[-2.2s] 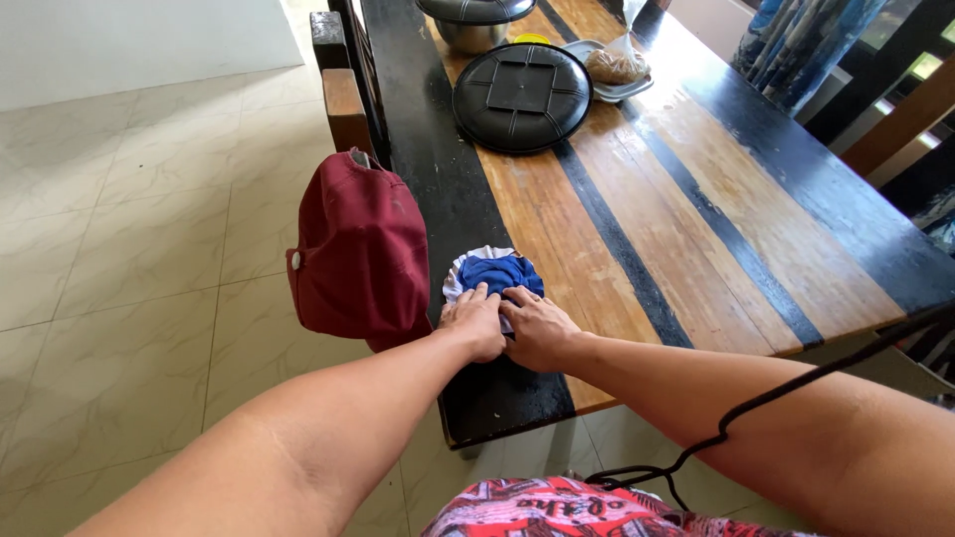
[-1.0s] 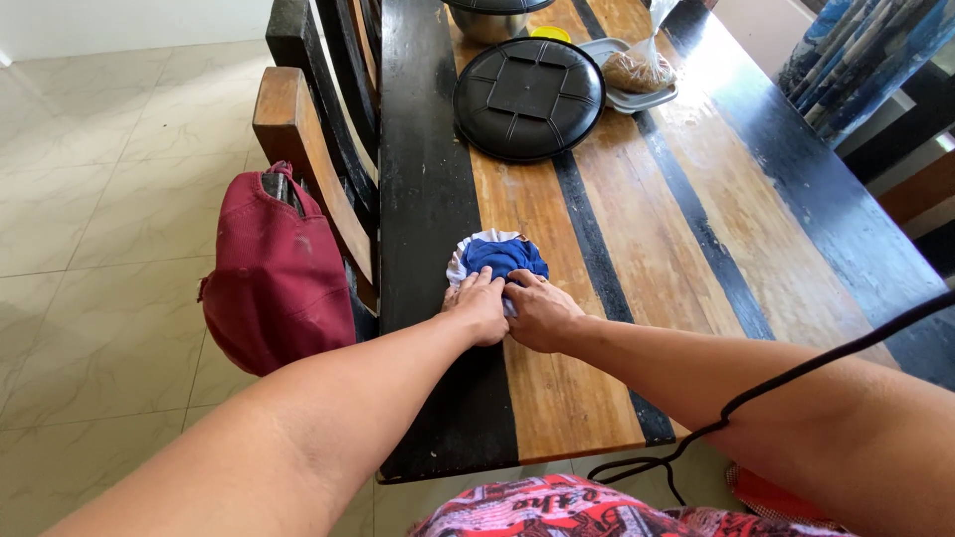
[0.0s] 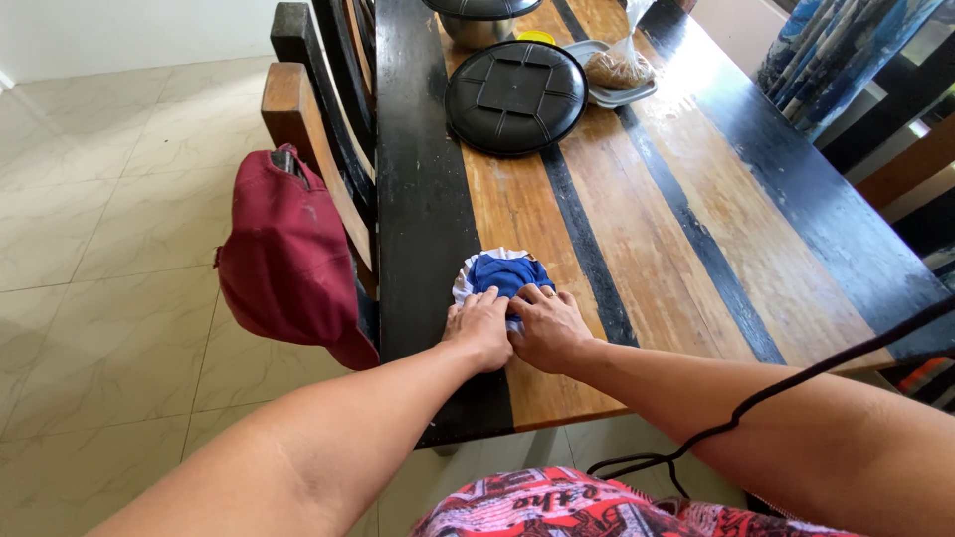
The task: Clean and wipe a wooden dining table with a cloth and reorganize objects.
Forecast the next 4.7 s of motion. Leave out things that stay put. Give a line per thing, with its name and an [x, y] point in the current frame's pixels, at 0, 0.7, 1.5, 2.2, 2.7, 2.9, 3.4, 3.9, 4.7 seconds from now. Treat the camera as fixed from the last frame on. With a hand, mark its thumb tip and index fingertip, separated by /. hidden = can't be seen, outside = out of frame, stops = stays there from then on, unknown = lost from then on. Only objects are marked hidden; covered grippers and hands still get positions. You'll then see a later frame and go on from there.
blue and white round cloth: [503, 283] [597, 265] [636, 268] [477, 291] [454, 337] [469, 348] [567, 341] [659, 337] [570, 332]
left hand: [504, 343]/[503, 302] [594, 322]/[594, 279] [587, 304]/[599, 271] [470, 323]/[480, 287] [444, 353]/[455, 329] [453, 356]/[469, 334] [533, 381]/[556, 347] [635, 380]/[653, 339] [534, 378]/[563, 336]
right hand: [510, 334]/[511, 311] [610, 310]/[605, 291] [627, 310]/[631, 277] [475, 338]/[474, 303] [437, 376]/[442, 350] [447, 384]/[457, 358] [555, 376]/[567, 352] [655, 381]/[662, 347] [545, 380]/[567, 339]

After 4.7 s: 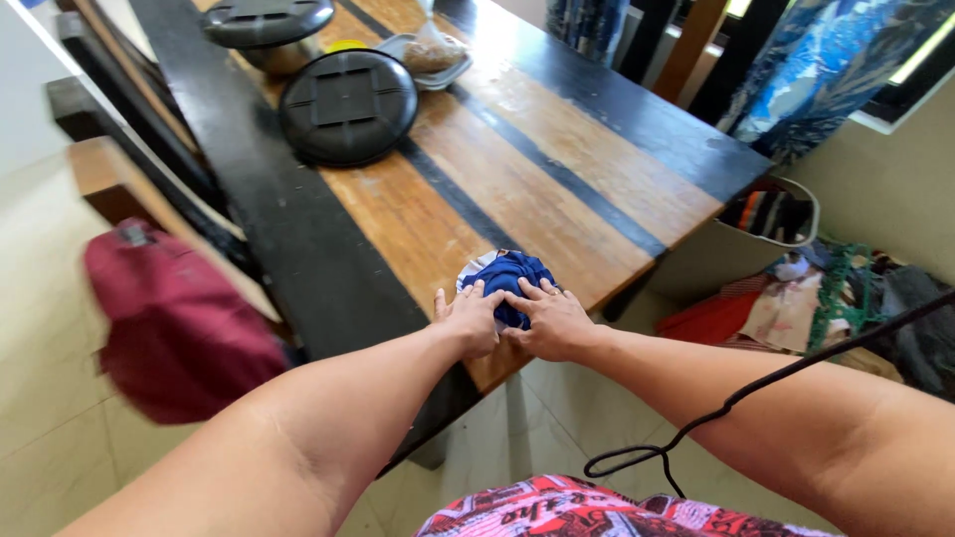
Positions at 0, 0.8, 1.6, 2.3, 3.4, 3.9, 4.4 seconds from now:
blue and white round cloth: [506, 285] [412, 340] [545, 280] [621, 234] [495, 290] [434, 342] [432, 398]
left hand: [493, 339]/[501, 292] [406, 405]/[406, 345] [539, 338]/[542, 285] [609, 282]/[618, 241] [479, 358]/[490, 295] [419, 399]/[432, 362] [414, 411]/[417, 386]
right hand: [505, 335]/[506, 293] [407, 412]/[415, 350] [543, 336]/[552, 290] [622, 278]/[628, 242] [481, 351]/[497, 299] [444, 381]/[447, 366] [432, 427]/[452, 370]

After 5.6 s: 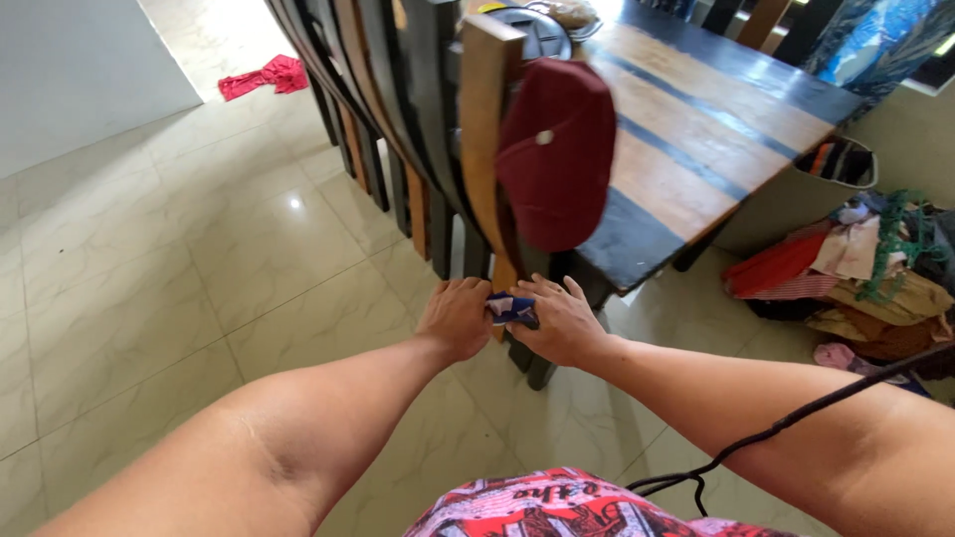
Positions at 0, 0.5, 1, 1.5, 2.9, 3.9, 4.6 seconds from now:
blue and white round cloth: [512, 309] [407, 309] [323, 253] [287, 167] [146, 31] outside outside
left hand: [490, 308]/[490, 299] [383, 311]/[384, 303] [301, 255]/[301, 256] [257, 170]/[258, 169] [122, 32]/[124, 31] outside outside
right hand: [512, 330]/[515, 290] [408, 326]/[409, 293] [328, 268]/[327, 243] [304, 181]/[306, 146] [156, 44]/[164, 5] outside outside

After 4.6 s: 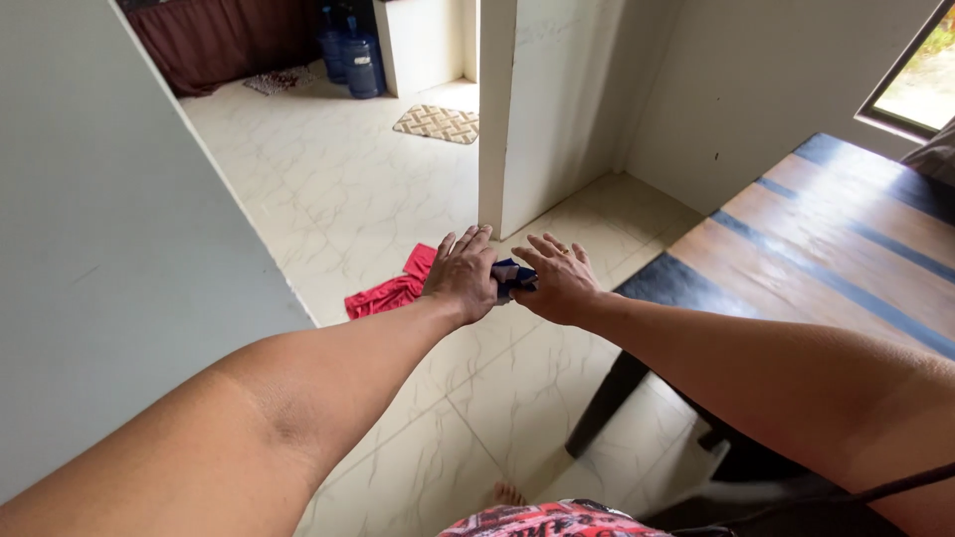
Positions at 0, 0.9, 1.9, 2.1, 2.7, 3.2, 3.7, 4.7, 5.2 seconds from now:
blue and white round cloth: [513, 277] [568, 165] [667, 126] [710, 118] [793, 199] [802, 167] [828, 155] [838, 240] [797, 276]
left hand: [489, 275]/[490, 264] [549, 151]/[555, 155] [656, 110]/[664, 115] [696, 105]/[704, 112] [783, 149]/[801, 157] [775, 165]/[798, 173] [797, 159]/[825, 168] [793, 238]/[838, 250] [748, 272]/[794, 293]
right hand: [514, 296]/[515, 250] [575, 170]/[573, 167] [668, 132]/[673, 130] [711, 125]/[718, 121] [769, 203]/[794, 210] [781, 165]/[797, 174] [784, 153]/[824, 155] [809, 234]/[828, 245] [762, 275]/[786, 277]

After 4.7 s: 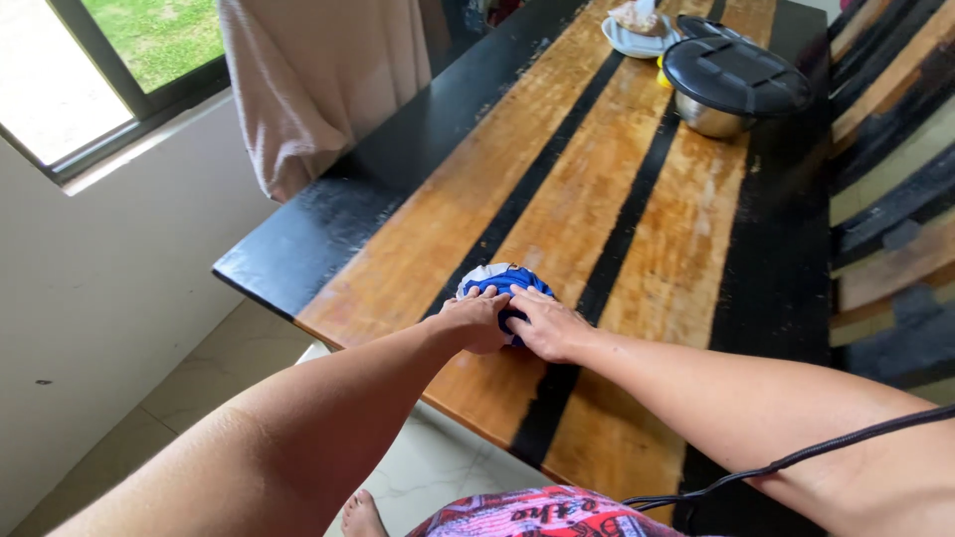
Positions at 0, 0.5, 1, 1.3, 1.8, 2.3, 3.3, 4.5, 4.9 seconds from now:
blue and white round cloth: [506, 295] [621, 355] [577, 335] [451, 300] [354, 286] [447, 322] [622, 409] hidden [535, 388]
left hand: [508, 341]/[507, 294] [614, 404]/[608, 350] [575, 387]/[564, 333] [457, 356]/[451, 302] [385, 327]/[369, 294] [456, 372]/[443, 325] [545, 445]/[538, 397] [171, 478]/[187, 409] [204, 383]/[219, 335]
right hand: [509, 325]/[506, 304] [632, 391]/[621, 363] [594, 368]/[576, 340] [480, 331]/[460, 306] [390, 320]/[376, 290] [469, 346]/[451, 320] [567, 415]/[565, 375] [218, 432]/[230, 374] [227, 363]/[242, 313]

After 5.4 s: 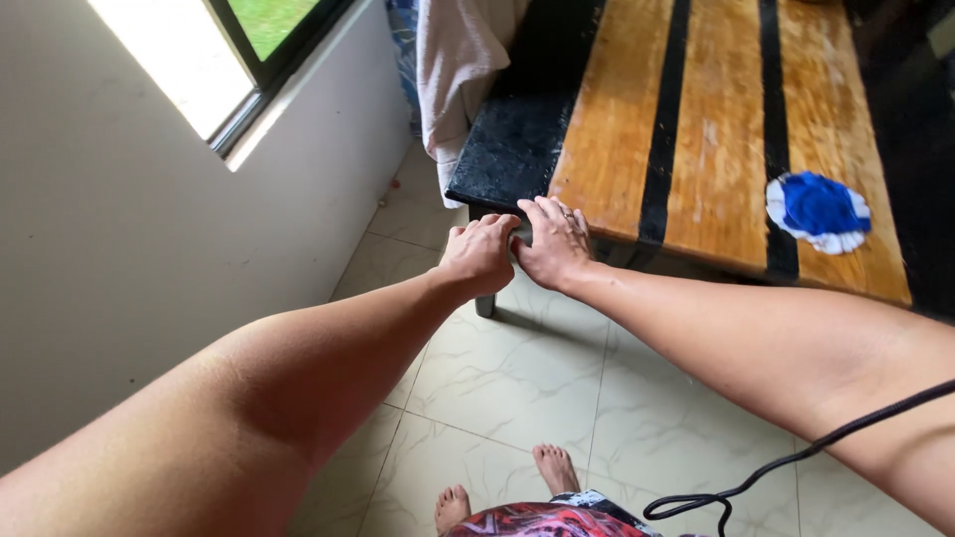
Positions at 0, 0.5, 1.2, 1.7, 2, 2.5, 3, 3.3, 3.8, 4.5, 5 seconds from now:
left hand: [508, 252]/[518, 221] [498, 270]/[516, 238] [502, 319]/[527, 263] [517, 333]/[539, 274] [521, 335]/[542, 273] [528, 315]/[530, 262] [455, 293]/[445, 230] [384, 280]/[370, 218] [377, 277]/[341, 221] [434, 319]/[387, 266] [473, 366]/[431, 311]
right hand: [514, 241]/[524, 199] [508, 258]/[527, 217] [533, 290]/[551, 244] [549, 312]/[571, 262] [554, 307]/[578, 258] [537, 309]/[560, 256] [468, 286]/[480, 229] [410, 270]/[414, 212] [395, 255]/[379, 200] [442, 290]/[419, 235] [488, 342]/[469, 284]

